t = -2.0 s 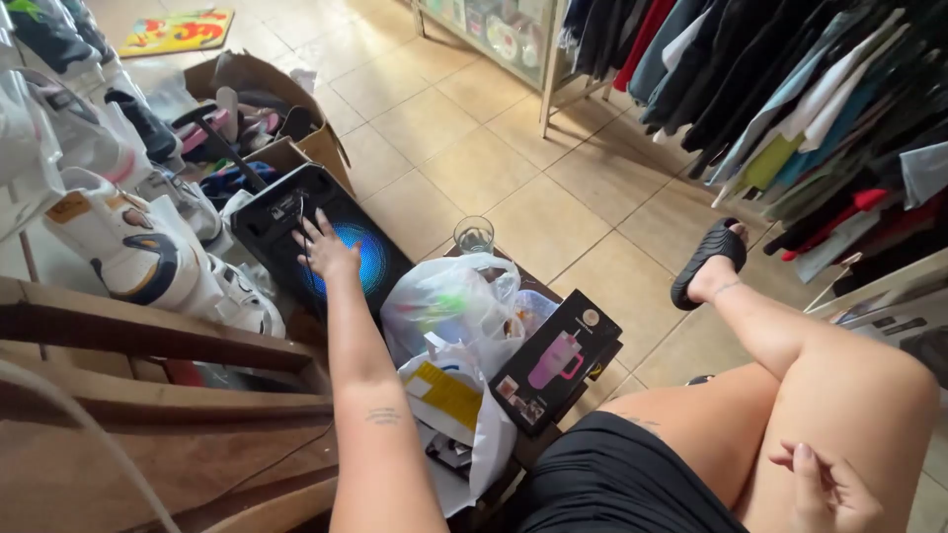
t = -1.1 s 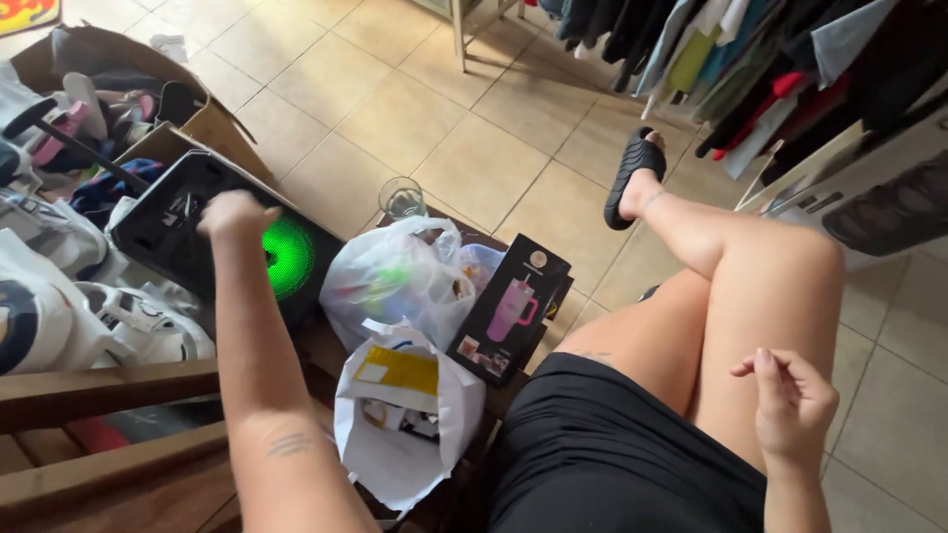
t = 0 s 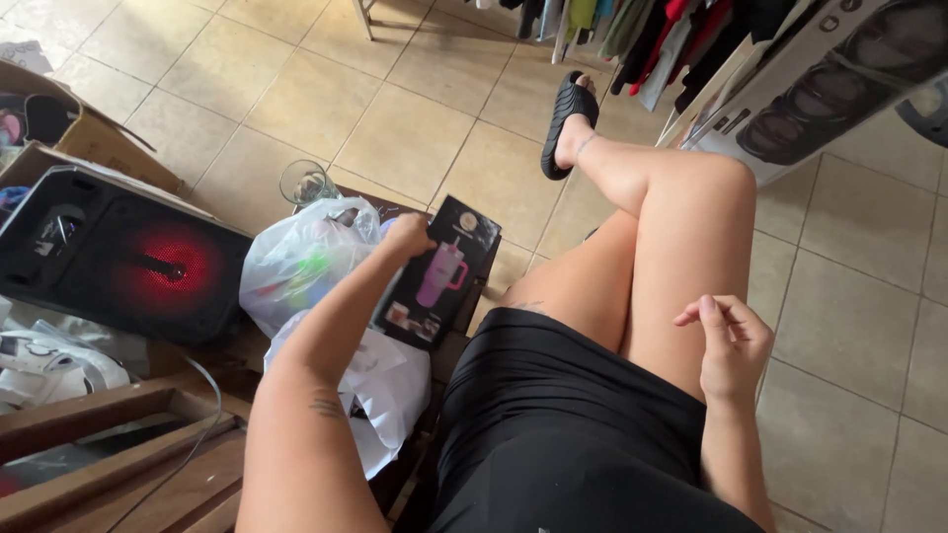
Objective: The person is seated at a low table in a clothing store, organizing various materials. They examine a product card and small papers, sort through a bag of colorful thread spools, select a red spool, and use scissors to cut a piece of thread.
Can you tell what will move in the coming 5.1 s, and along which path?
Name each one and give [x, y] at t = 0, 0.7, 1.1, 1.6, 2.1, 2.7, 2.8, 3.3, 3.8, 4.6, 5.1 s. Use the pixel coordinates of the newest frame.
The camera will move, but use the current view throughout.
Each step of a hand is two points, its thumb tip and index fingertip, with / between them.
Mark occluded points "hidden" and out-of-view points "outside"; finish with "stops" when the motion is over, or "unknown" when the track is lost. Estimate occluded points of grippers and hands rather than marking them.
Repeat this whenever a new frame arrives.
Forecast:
black vacuum flask box: [440, 274] [611, 243] [705, 273] [702, 288] [693, 291] [693, 299] [695, 299] [698, 294] [704, 284] stops
stack of white printed cards: hidden hidden hidden hidden hidden [324, 395] [324, 395] [321, 411] [581, 355] [655, 370] [667, 358]
black elastic band: hidden hidden hidden hidden hidden hidden hidden hidden [605, 352] [677, 373] [685, 342]
left hand: [436, 246]/[425, 229] [572, 226]/[576, 198] [423, 390]/[385, 416] [350, 403]/[349, 409] [331, 407]/[329, 396] [323, 382]/[324, 374] [310, 382]/[315, 373] [295, 371]/[295, 379] [537, 334]/[565, 354] [635, 371]/[666, 365] [671, 374]/[690, 347]
right hand: [707, 297]/[686, 317] [643, 308]/[655, 256] [741, 307]/[744, 322] [725, 330]/[745, 331] [716, 328]/[740, 327] [718, 333]/[734, 331] [718, 333]/[734, 334] [714, 334]/[744, 332] [746, 334]/[752, 318] [680, 359]/[679, 339] [687, 335]/[704, 323]

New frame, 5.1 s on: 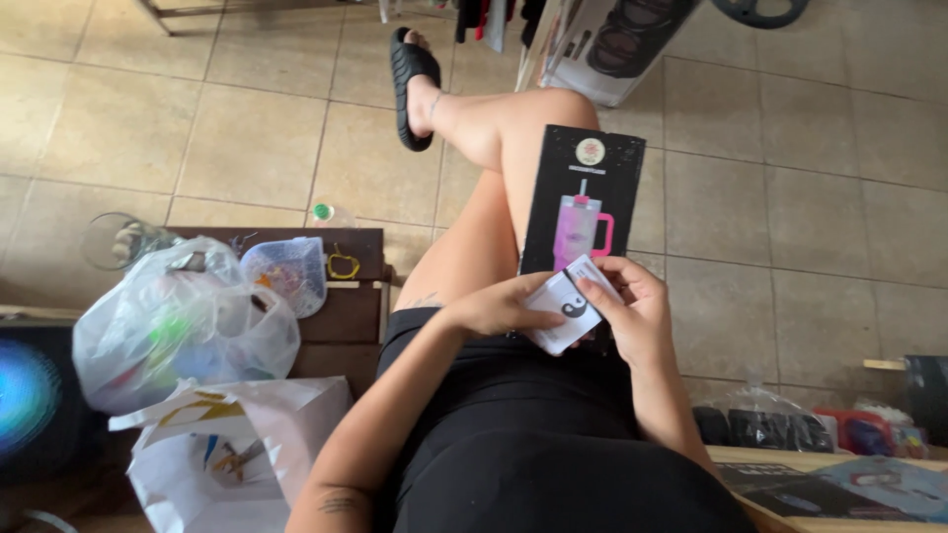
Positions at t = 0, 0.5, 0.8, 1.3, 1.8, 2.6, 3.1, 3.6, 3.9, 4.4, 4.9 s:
stack of white printed cards: [567, 306] [540, 289] [543, 279] [538, 267] [533, 264] [532, 262] [543, 290] [516, 263] [523, 272] [513, 246] [516, 244]
black elastic band: [578, 287] [546, 271] [544, 262] [541, 251] [536, 245] [533, 243] [557, 257] hidden hidden hidden hidden
left hand: [573, 324]/[584, 289] [524, 270]/[565, 294] [559, 269]/[566, 284] [544, 257]/[550, 279] [541, 254]/[536, 262] [532, 247]/[541, 262] [554, 280]/[556, 296] [520, 254]/[517, 249] [547, 273]/[529, 258] [506, 242]/[492, 224] [514, 241]/[489, 222]
right hand: [577, 281]/[589, 262] [588, 256]/[561, 234] [571, 259]/[563, 229] [549, 272]/[569, 225] [547, 266]/[566, 220] [539, 266]/[559, 224] [582, 254]/[580, 256] [578, 311]/[570, 302] [549, 286]/[559, 261] [569, 238]/[569, 208] [589, 232]/[588, 226]

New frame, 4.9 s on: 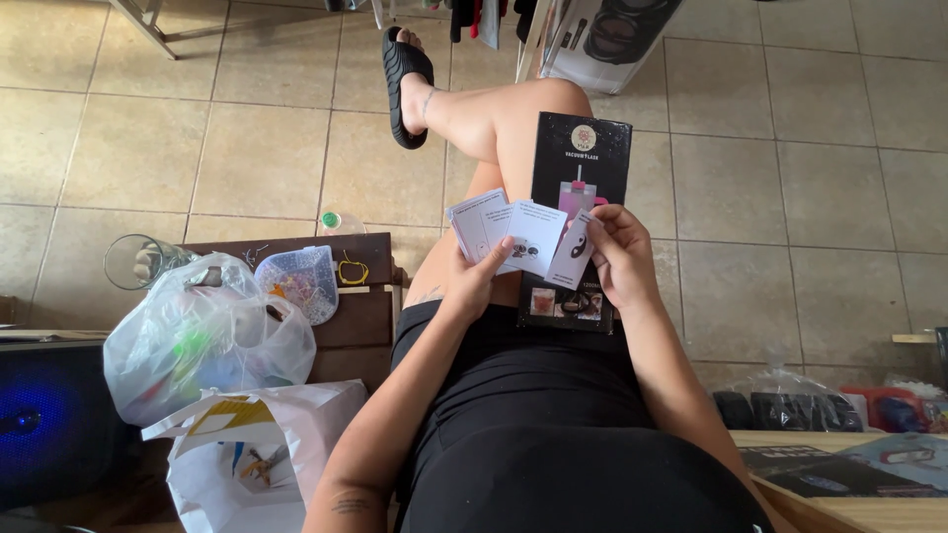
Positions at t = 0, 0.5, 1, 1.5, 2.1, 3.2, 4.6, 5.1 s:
stack of white printed cards: [518, 237] [518, 235] [519, 238] [514, 239] [502, 235] [501, 236] [535, 257] [537, 258]
white card with small pictures: [533, 240] [533, 240] hidden hidden [563, 248] [585, 225] [600, 218] [600, 218]
left hand: [515, 234]/[491, 217] [525, 232]/[501, 219] [527, 237]/[504, 225] [526, 239]/[504, 231] [515, 228]/[499, 227] [506, 226]/[497, 227] [549, 256]/[537, 253] [555, 264]/[542, 260]
right hand: [589, 220]/[589, 215] [603, 214]/[603, 216] [556, 242]/[583, 209] [577, 243]/[590, 227] [592, 229]/[598, 214] [630, 210]/[641, 199] [565, 259]/[576, 251] [563, 270]/[570, 260]

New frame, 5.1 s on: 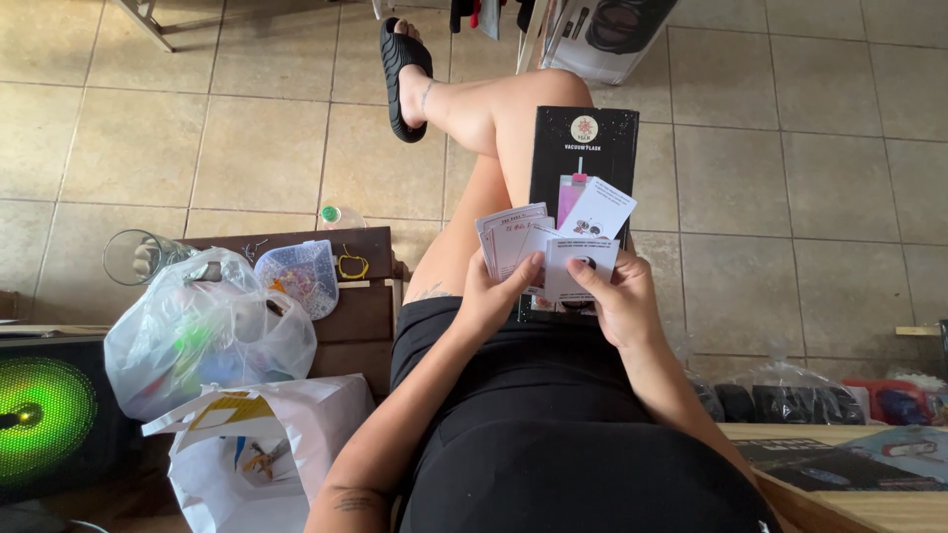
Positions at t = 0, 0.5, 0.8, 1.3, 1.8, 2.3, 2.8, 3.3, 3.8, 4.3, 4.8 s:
left hand: [554, 257]/[541, 253] [536, 253]/[530, 252] [544, 248]/[532, 248] [533, 241]/[521, 238] [543, 246]/[521, 234] [517, 234]/[517, 232] [516, 239]/[524, 244] [545, 243]/[538, 248] [522, 233]/[527, 234] [507, 231]/[520, 240] [520, 239]/[519, 239]
right hand: [562, 264]/[569, 253] [575, 264]/[585, 232] [564, 259]/[569, 244] [585, 250]/[587, 245] [584, 249]/[588, 236] [579, 248]/[578, 245] [584, 245]/[585, 234] [571, 254]/[574, 252] [592, 246]/[592, 243] [569, 254]/[573, 256] [588, 247]/[592, 234]

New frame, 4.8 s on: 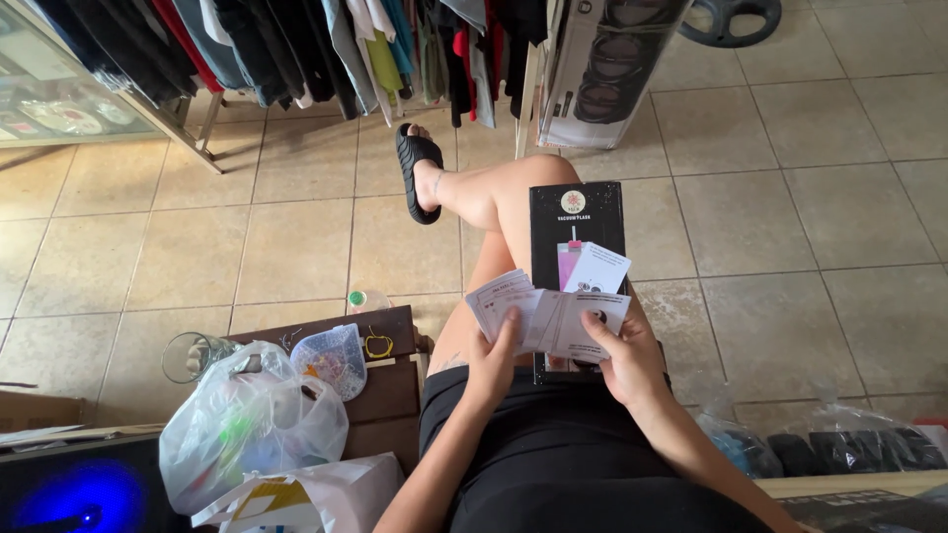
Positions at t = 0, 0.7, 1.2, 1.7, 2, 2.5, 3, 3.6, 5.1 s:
stack of white printed cards: [542, 317] [537, 321] [501, 311] [498, 309] [490, 309] [527, 328] [520, 325] [499, 310] [492, 303]
white card with lines of text: hidden hidden hidden hidden hidden [494, 303] [491, 305] [512, 313] [585, 242]
left hand: [522, 306]/[522, 306] [548, 319]/[522, 307] [483, 305]/[506, 285] [497, 303]/[496, 301] [498, 300]/[492, 300] [492, 288]/[495, 289] [474, 309]/[493, 280] [498, 304]/[489, 298] [509, 285]/[503, 285]
right hand: [581, 308]/[584, 296] [573, 321]/[576, 310] [607, 308]/[607, 302] [600, 310]/[601, 297] [574, 317]/[569, 309] [574, 321]/[577, 317] [565, 324]/[572, 313] [568, 327]/[569, 322] [649, 264]/[656, 266]

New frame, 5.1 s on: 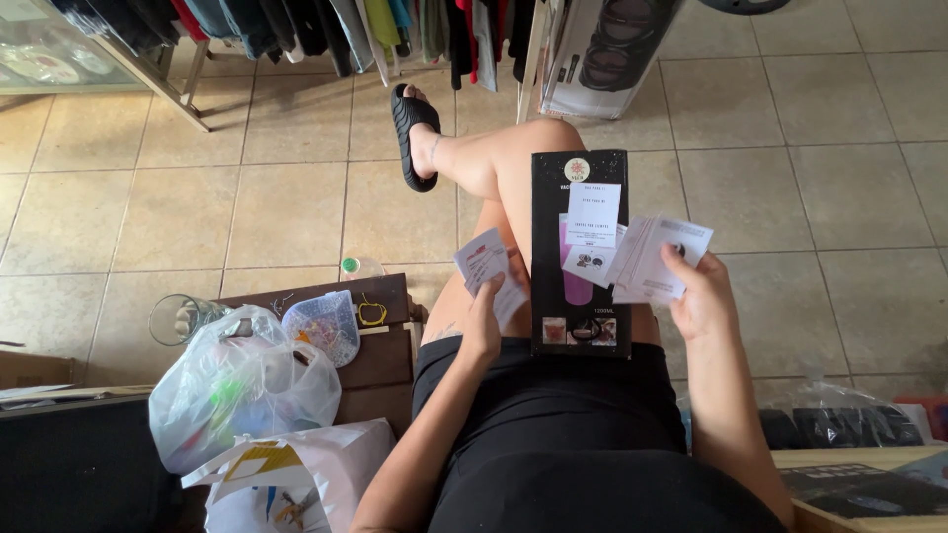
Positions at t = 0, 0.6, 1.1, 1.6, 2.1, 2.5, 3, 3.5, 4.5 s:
stack of white printed cards: [492, 274] [620, 281] [652, 268] [667, 262] [588, 260] [583, 262] [583, 278] [547, 306] [523, 301]
white card with small pictures: [592, 262] [596, 264] [628, 252] [664, 246] [607, 249] [606, 250] hidden hidden hidden
left hand: [511, 255]/[503, 256] [568, 258]/[582, 229] [540, 228]/[564, 196] [510, 218]/[546, 201] [577, 253]/[559, 242] [570, 262]/[543, 246] [568, 282]/[583, 262] [546, 311]/[562, 308] [543, 289]/[563, 284]
right hand: [657, 238]/[663, 240] [620, 272]/[625, 267] [657, 255]/[662, 253] [677, 239]/[677, 237] [635, 254]/[634, 251] [633, 254]/[633, 253] [617, 276]/[604, 262] [546, 346]/[551, 252] [564, 328]/[574, 270]

